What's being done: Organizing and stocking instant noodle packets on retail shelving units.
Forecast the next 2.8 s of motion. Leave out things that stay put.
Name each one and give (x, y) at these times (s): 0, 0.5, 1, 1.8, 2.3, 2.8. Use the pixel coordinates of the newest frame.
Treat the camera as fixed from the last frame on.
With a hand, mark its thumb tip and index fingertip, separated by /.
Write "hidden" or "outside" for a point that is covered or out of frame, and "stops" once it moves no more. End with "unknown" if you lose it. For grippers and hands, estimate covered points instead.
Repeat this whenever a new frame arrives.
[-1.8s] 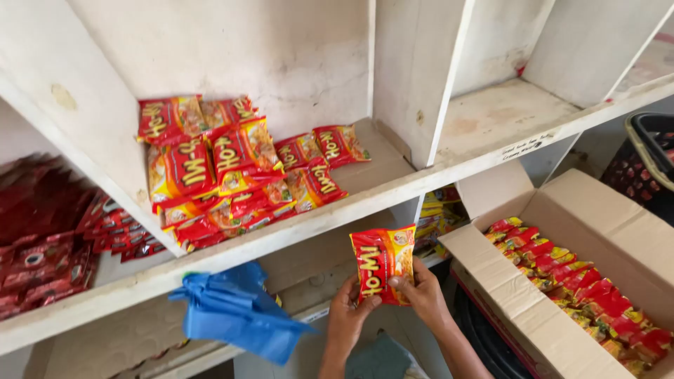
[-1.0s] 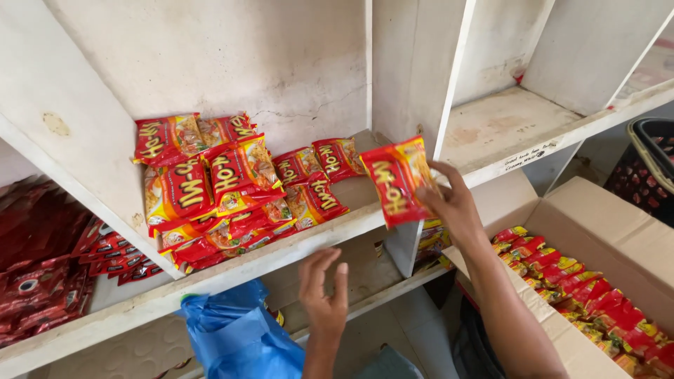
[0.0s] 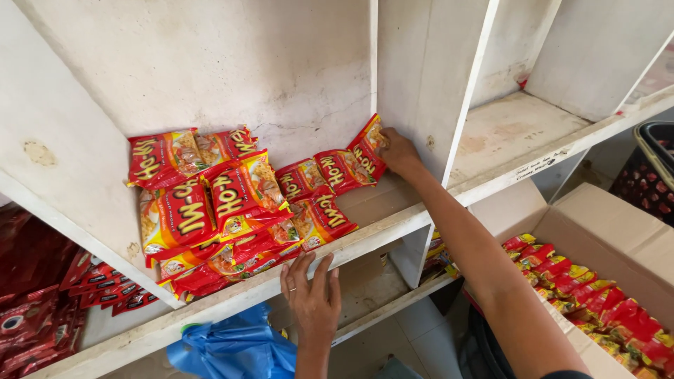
left hand: (334, 271)/(329, 256) (336, 273)/(330, 259) (336, 274)/(330, 258) (360, 166)/(356, 146) (370, 167)/(361, 151) (357, 194)/(336, 172)
right hand: (379, 149)/(384, 132) (376, 150)/(378, 139) (381, 153)/(382, 148) (379, 183)/(375, 159) (383, 180)/(383, 170) (364, 175)/(363, 153)

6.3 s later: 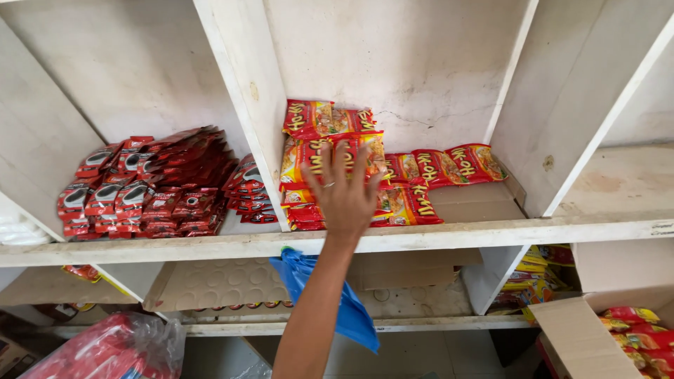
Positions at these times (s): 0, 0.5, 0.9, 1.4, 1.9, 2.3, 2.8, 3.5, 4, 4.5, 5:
red Ho-Mi noodle packet: hidden hidden hidden hidden hidden hidden outside (497, 376) (434, 377) (421, 367) (421, 377)
left hand: (381, 172)/(363, 144) (342, 182)/(326, 161) (355, 197)/(334, 171) (434, 252)/(451, 238) (409, 248)/(425, 230) outside outside (486, 372)/(485, 359) (396, 348)/(404, 361) (386, 347)/(386, 344) (382, 348)/(383, 350)

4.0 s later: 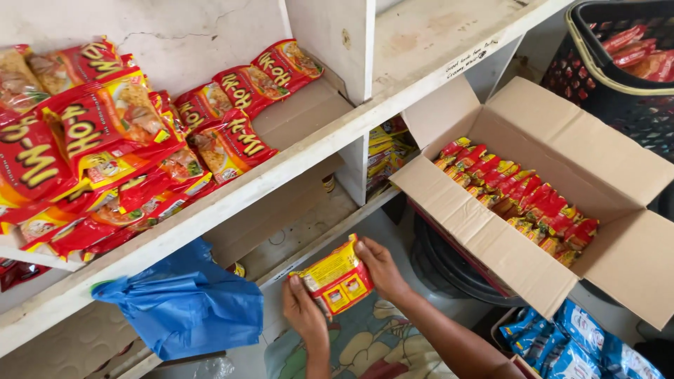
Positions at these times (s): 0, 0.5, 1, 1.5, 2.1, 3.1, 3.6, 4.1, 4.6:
red Ho-Mi noodle packet: (335, 279) (321, 280) (325, 286) (317, 260) (338, 304) (335, 301) (336, 298) (335, 312) (338, 311)
left hand: (294, 277)/(307, 282) (284, 283)/(284, 280) (282, 285)/(286, 285) (296, 288)/(304, 286) (332, 313)/(324, 288) (328, 304)/(321, 283) (326, 302)/(322, 284) (326, 315)/(321, 298) (330, 313)/(324, 296)
right hand: (360, 245)/(352, 253) (348, 247)/(351, 249) (344, 253)/(348, 264) (331, 269)/(343, 270) (349, 268)/(353, 252) (375, 188)/(376, 181) (362, 181)/(362, 176) (367, 199)/(361, 190) (364, 190)/(363, 187)

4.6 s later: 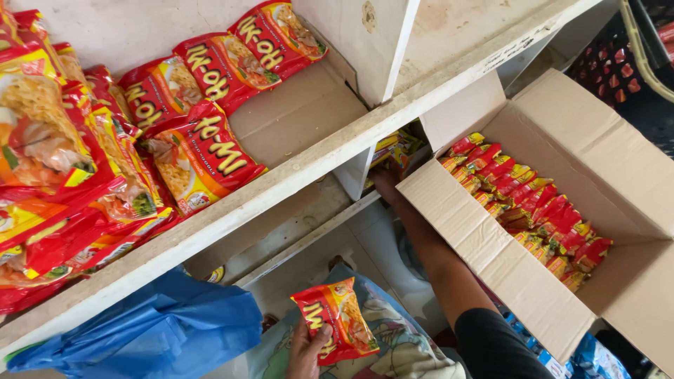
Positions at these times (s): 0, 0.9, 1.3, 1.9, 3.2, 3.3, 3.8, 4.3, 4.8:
red Ho-Mi noodle packet: (335, 321) (342, 321) (324, 305) (310, 326) (306, 311) (314, 309) (295, 332) (294, 338) (299, 333)
left hand: (326, 325)/(320, 301) (333, 322)/(329, 302) (320, 310)/(313, 287) (311, 334)/(295, 309) (307, 326)/(292, 317) (279, 342)/(283, 317) (255, 340)/(260, 338) (248, 344)/(253, 338) (248, 339)/(263, 334)
right hand: (368, 176)/(367, 172) (377, 207)/(369, 189) (355, 259)/(340, 263) (319, 283)/(318, 277) (341, 284)/(331, 280) (346, 279)/(337, 279) (327, 293)/(329, 299) stops

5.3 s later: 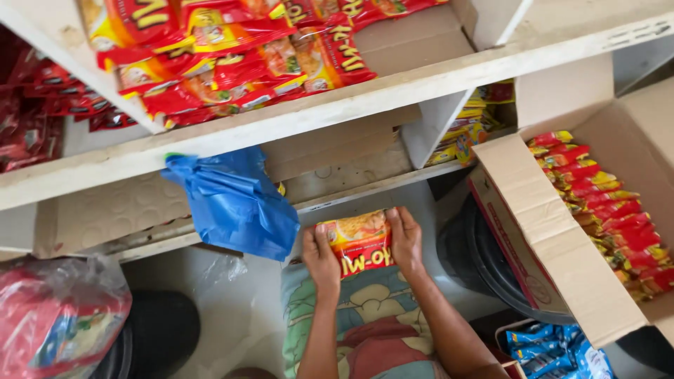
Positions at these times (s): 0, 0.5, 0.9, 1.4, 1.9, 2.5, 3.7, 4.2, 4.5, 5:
red Ho-Mi noodle packet: (359, 243) (370, 215) (365, 202) (374, 165) (340, 23) (330, 23) hidden hidden hidden (278, 3)
red Ho-Mi noodle packet: hidden hidden hidden hidden hidden hidden hidden hidden (569, 236) (600, 222)
left hand: (319, 228)/(327, 233) (315, 234)/(336, 214) (334, 206)/(335, 200) (349, 161)/(351, 149) (348, 115)/(340, 90) (348, 121)/(348, 102) (298, 131)/(282, 108) (319, 123)/(303, 95) (326, 133)/(315, 92) (354, 138)/(351, 100)
right hand: (390, 212)/(385, 219) (413, 205)/(401, 209) (414, 210)/(434, 190) (388, 181)/(410, 127) outside outside (630, 252)/(631, 248) (574, 249)/(564, 233) (565, 253)/(550, 238) (620, 230)/(619, 218)

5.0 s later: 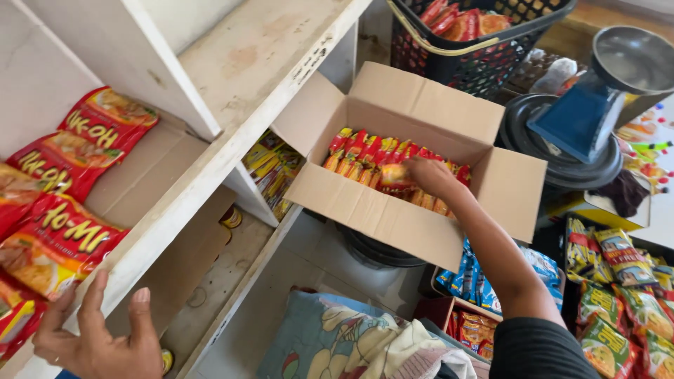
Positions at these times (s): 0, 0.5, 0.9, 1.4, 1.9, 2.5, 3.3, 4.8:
red Ho-Mi noodle packet: (397, 177) (266, 283) (240, 338) (238, 347) (245, 344) (230, 373) (255, 350) (227, 328)
left hand: (149, 296)/(106, 278) (240, 333)/(248, 297) (237, 357)/(212, 346) outside (199, 372)/(203, 368) (189, 371)/(187, 366) (255, 364)/(240, 348) (222, 368)/(204, 358)
right hand: (409, 174)/(404, 166) (302, 277)/(281, 272) (250, 298)/(241, 285) (254, 289)/(259, 294) (248, 294)/(259, 299) outside (256, 308)/(256, 311) (250, 302)/(243, 301)

